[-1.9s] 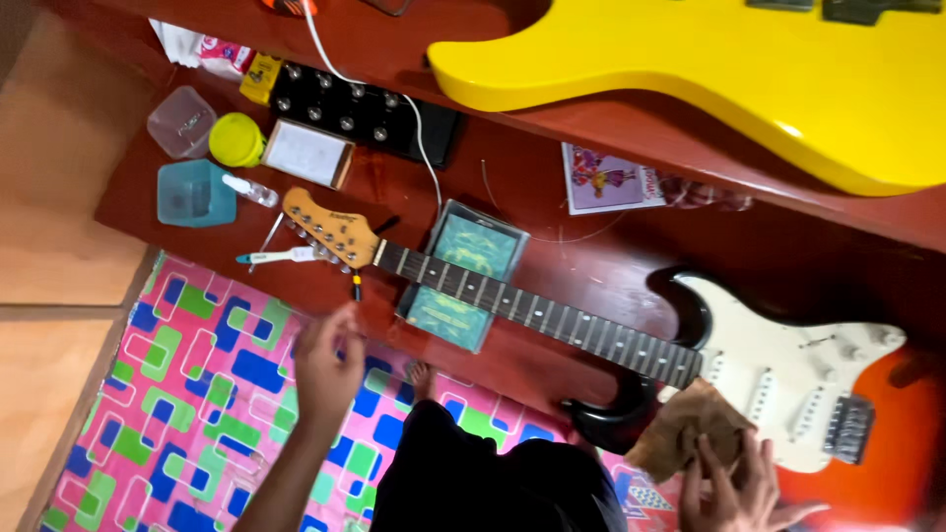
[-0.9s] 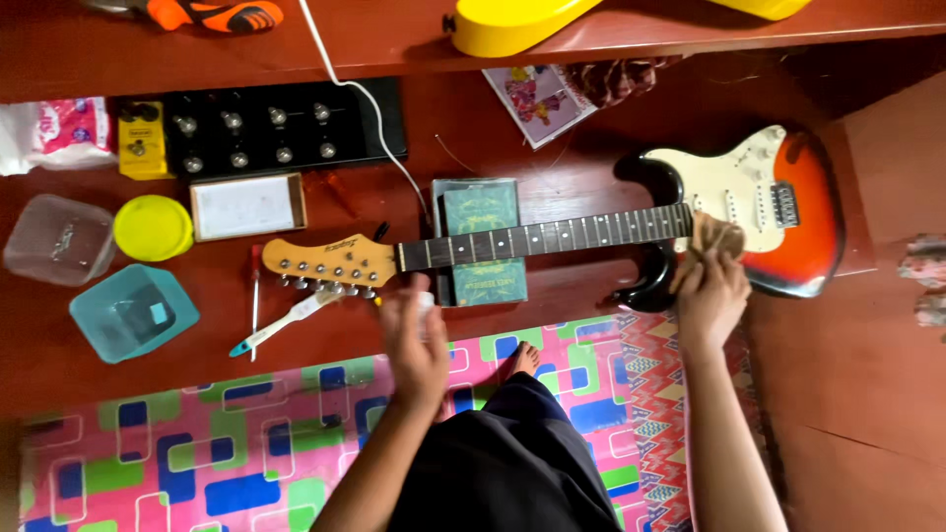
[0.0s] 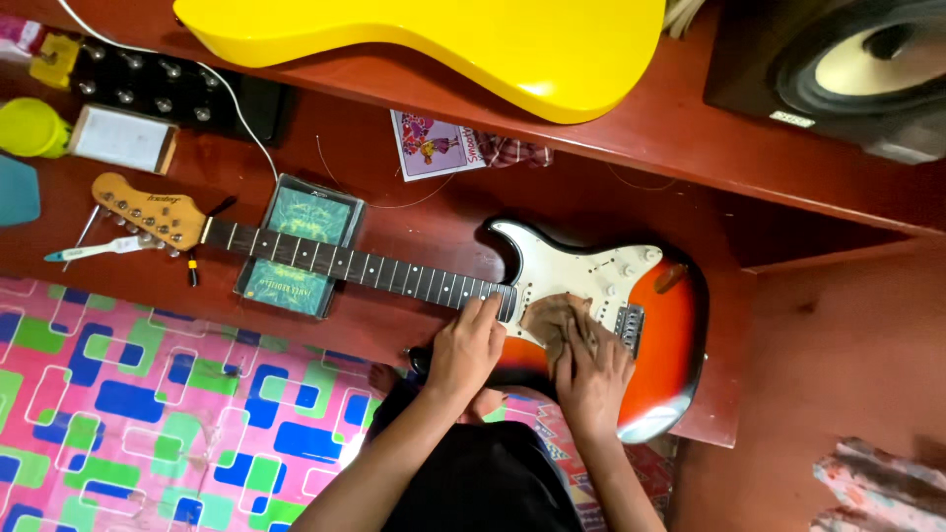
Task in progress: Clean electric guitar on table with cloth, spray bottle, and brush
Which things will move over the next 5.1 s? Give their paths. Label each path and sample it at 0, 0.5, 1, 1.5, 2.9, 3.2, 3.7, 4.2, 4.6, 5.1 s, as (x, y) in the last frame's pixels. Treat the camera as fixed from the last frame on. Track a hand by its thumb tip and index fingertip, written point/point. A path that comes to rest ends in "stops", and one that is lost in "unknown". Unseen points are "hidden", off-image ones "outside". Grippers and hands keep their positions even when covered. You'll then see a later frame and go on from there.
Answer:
brown cloth: (556, 319) (555, 316) (543, 310) (540, 309) (497, 279) (504, 285) (509, 293) (513, 286) (515, 316) (519, 301)
small clear spray bottle: hidden hidden hidden hidden (197, 302) (356, 320) (406, 243) (415, 225) stops
left hand: (490, 322)/(500, 298) (444, 309)/(449, 290) (386, 290)/(393, 268) (288, 264)/(297, 240) (178, 297)/(176, 277) (338, 318)/(345, 303) (402, 244)/(406, 228) (411, 230)/(424, 209) (479, 327)/(489, 300) (489, 326)/(495, 304)
right hand: (567, 349)/(567, 326) (558, 352)/(571, 324) (523, 342)/(561, 319) (509, 339)/(548, 315) (480, 316)/(499, 292) (493, 328)/(502, 301) (499, 339)/(506, 300) (499, 337)/(510, 299) (512, 371)/(516, 332) (512, 324)/(511, 297)

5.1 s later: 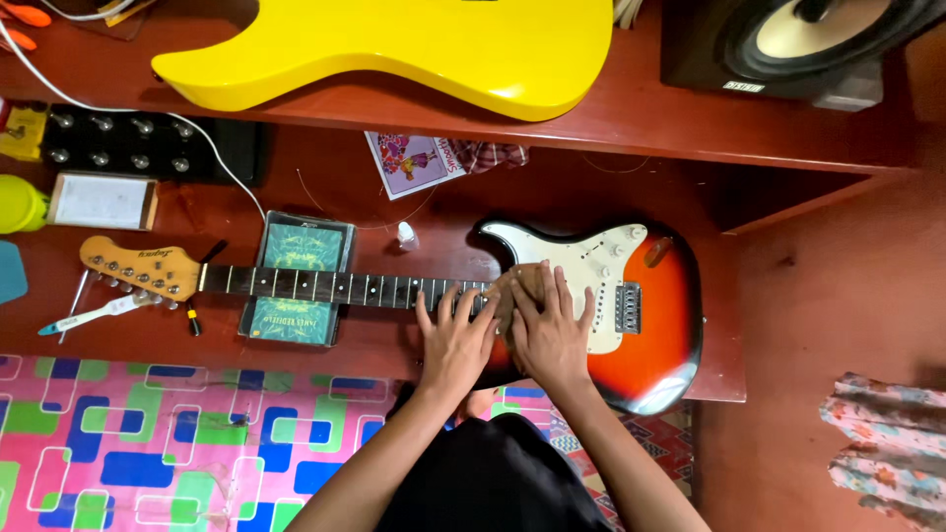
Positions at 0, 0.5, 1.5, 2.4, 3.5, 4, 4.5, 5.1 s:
brown cloth: (519, 293) (521, 291) (507, 289) (500, 289) (476, 299) (480, 300) (469, 291) (474, 293)
left hand: (494, 322)/(496, 300) (494, 327)/(495, 298) (501, 335)/(491, 306) (480, 343)/(479, 303) (444, 349)/(457, 325) (437, 346)/(444, 309) (427, 341)/(437, 307) (432, 345)/(430, 292)
right hand: (517, 316)/(511, 290) (509, 333)/(502, 300) (510, 326)/(489, 296) (485, 332)/(476, 287) (456, 334)/(458, 301) (454, 333)/(448, 298) (454, 333)/(445, 285) (450, 333)/(431, 288)

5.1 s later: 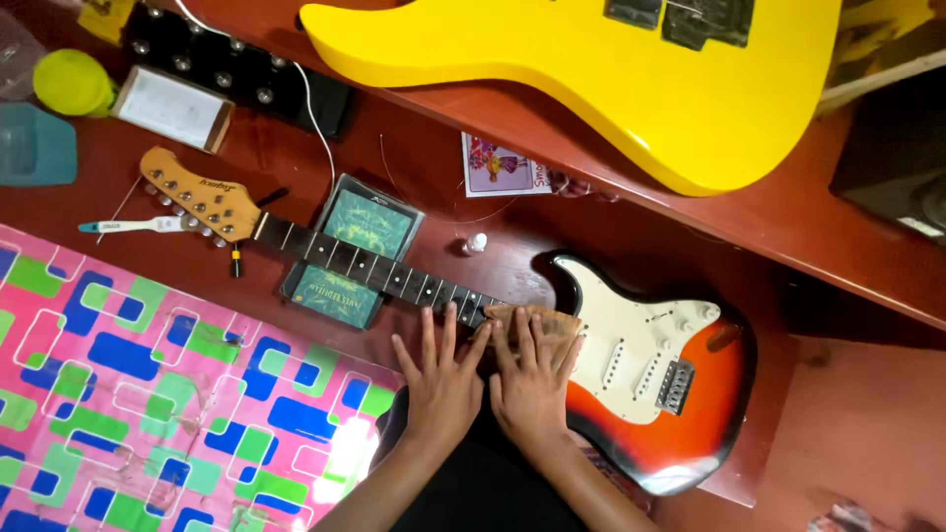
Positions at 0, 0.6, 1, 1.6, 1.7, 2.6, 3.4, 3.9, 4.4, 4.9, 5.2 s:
brown cloth: (535, 331) (517, 319) (502, 323) (473, 333) (475, 316) (432, 303) (419, 285) (395, 291) (386, 281) (384, 282) (370, 266)
left hand: (474, 367)/(491, 317) (464, 354)/(479, 300) (439, 347)/(468, 301) (415, 341)/(443, 302) (410, 334)/(438, 296) (396, 328)/(417, 287) (377, 317)/(400, 280) (354, 312)/(383, 273) (341, 307)/(370, 269) (348, 305)/(369, 263) (332, 300)/(351, 254)
right hand: (497, 363)/(492, 312) (478, 355)/(486, 301) (453, 355)/(469, 302) (433, 345)/(444, 299) (431, 336)/(444, 292) (415, 331)/(422, 288) (398, 323)/(405, 277) (372, 320)/(387, 272) (359, 317)/(376, 270) (358, 316)/(375, 262) (343, 307)/(356, 256)

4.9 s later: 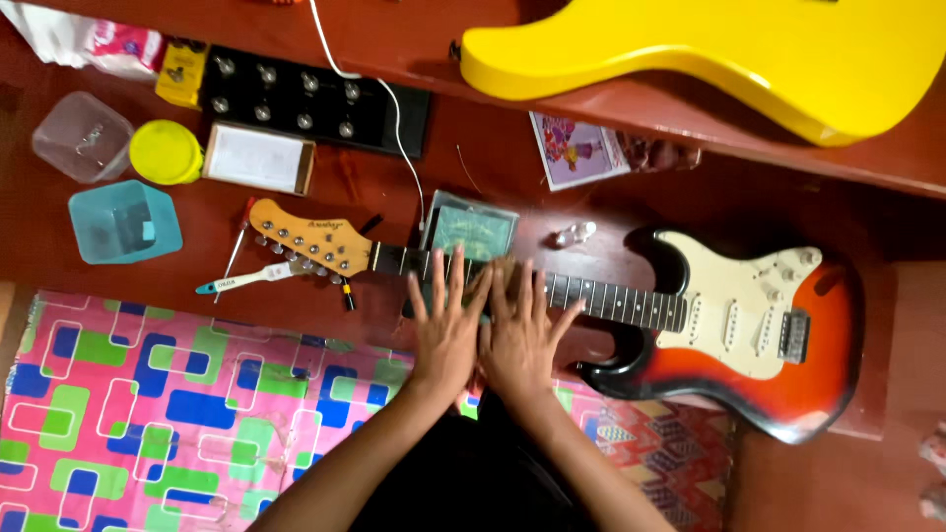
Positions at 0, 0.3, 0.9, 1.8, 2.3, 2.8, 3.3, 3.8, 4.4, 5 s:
brown cloth: (507, 284) (492, 271) (482, 281) (474, 274) (457, 259) (446, 275) (436, 273) (420, 275) (397, 253) (433, 263)
small clear spray bottle: (573, 233) (573, 233) (573, 233) (573, 233) (573, 233) (573, 233) (573, 233) (573, 233) (573, 233) (588, 219)
left hand: (475, 313)/(493, 268) (460, 310)/(474, 263) (459, 329)/(467, 274) (419, 307)/(428, 251) (415, 323)/(421, 262) (390, 323)/(372, 261) (377, 334)/(382, 295) (362, 336)/(370, 301) (516, 227)/(528, 193) (589, 221)/(593, 206)
right hand: (488, 321)/(495, 266) (474, 315)/(477, 264) (462, 321)/(462, 263) (443, 284)/(439, 241) (434, 286)/(425, 244) (414, 292)/(393, 235) (397, 288)/(382, 235) (388, 295)/(373, 235) (419, 286)/(414, 240) (439, 275)/(419, 241)

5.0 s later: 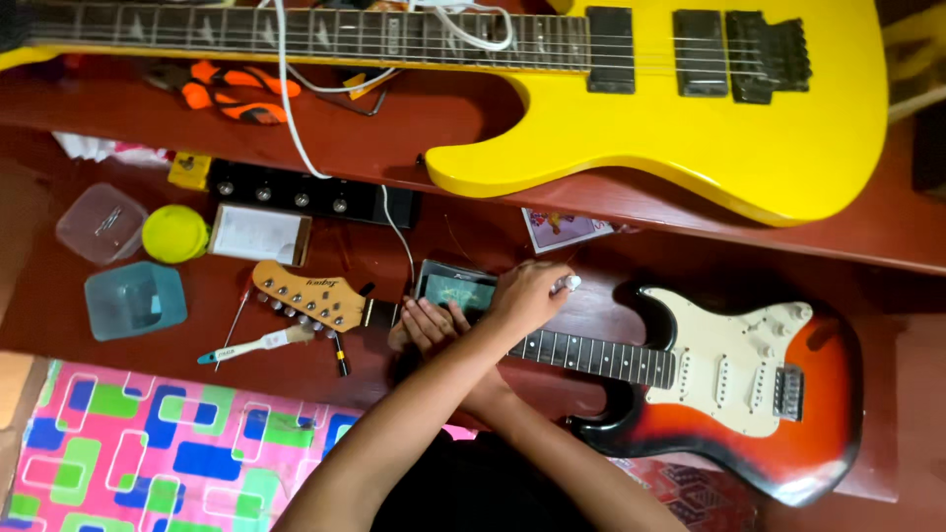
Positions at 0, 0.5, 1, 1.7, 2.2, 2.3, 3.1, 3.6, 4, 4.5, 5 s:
brown cloth: (414, 334) (446, 345) (420, 343) (409, 345) (407, 350) (408, 351) (385, 350) (385, 333) (342, 317) (267, 307) (328, 308)
small clear spray bottle: (563, 285) (314, 325) hidden hidden hidden hidden (206, 309) (206, 309) (199, 299) (225, 283) (208, 286)
left hand: (564, 288)/(567, 273) (329, 331)/(319, 312) (275, 345)/(277, 315) (310, 321)/(318, 301) (269, 325)/(276, 305) (269, 333)/(276, 312) (183, 321)/(187, 295) (185, 315)/(181, 293) (179, 302)/(171, 282) (200, 286)/(197, 268) (177, 302)/(165, 278)
right hand: (421, 344)/(399, 313) (418, 363)/(397, 311) (379, 353)/(374, 301) (371, 358)/(358, 305) (364, 354)/(351, 304) (369, 357)/(356, 305) (343, 349)/(340, 302) (354, 343)/(330, 304) (349, 304)/(334, 288) (263, 317)/(268, 314) (336, 340)/(337, 333)

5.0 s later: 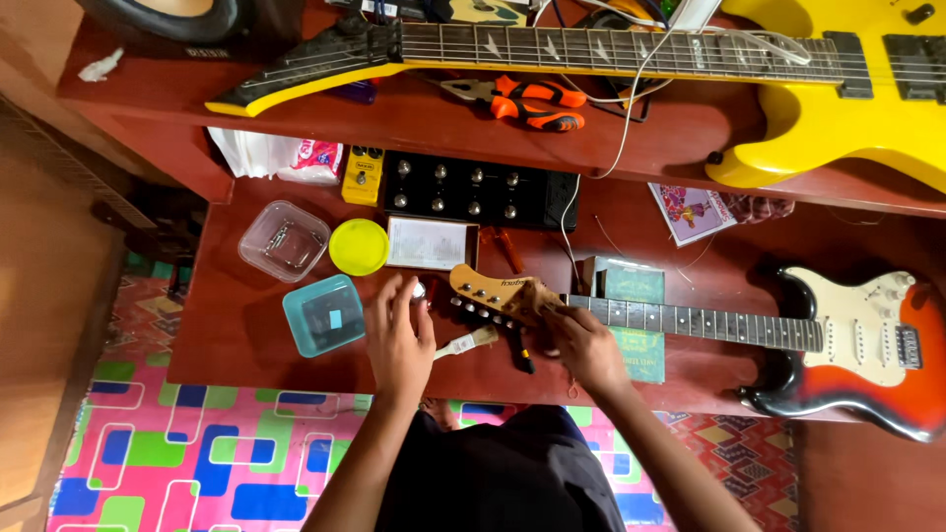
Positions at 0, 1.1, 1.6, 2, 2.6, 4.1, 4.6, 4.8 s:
brown cloth: (535, 306) (500, 340) (499, 346) (499, 337) (508, 342) (519, 302) (524, 317) (529, 313)
left hand: (424, 307)/(420, 284) (492, 326)/(487, 324) (499, 328)/(488, 321) (492, 320)/(486, 315) (497, 320)/(481, 325) (520, 310)/(505, 309) (527, 325)/(506, 326) (526, 332)/(508, 314)
right hand: (551, 334)/(548, 328) (507, 331)/(524, 338) (510, 318)/(517, 328) (500, 314)/(505, 322) (531, 326)/(526, 335) (537, 312)/(547, 283) (539, 324)/(539, 313) (539, 322)/(538, 308)

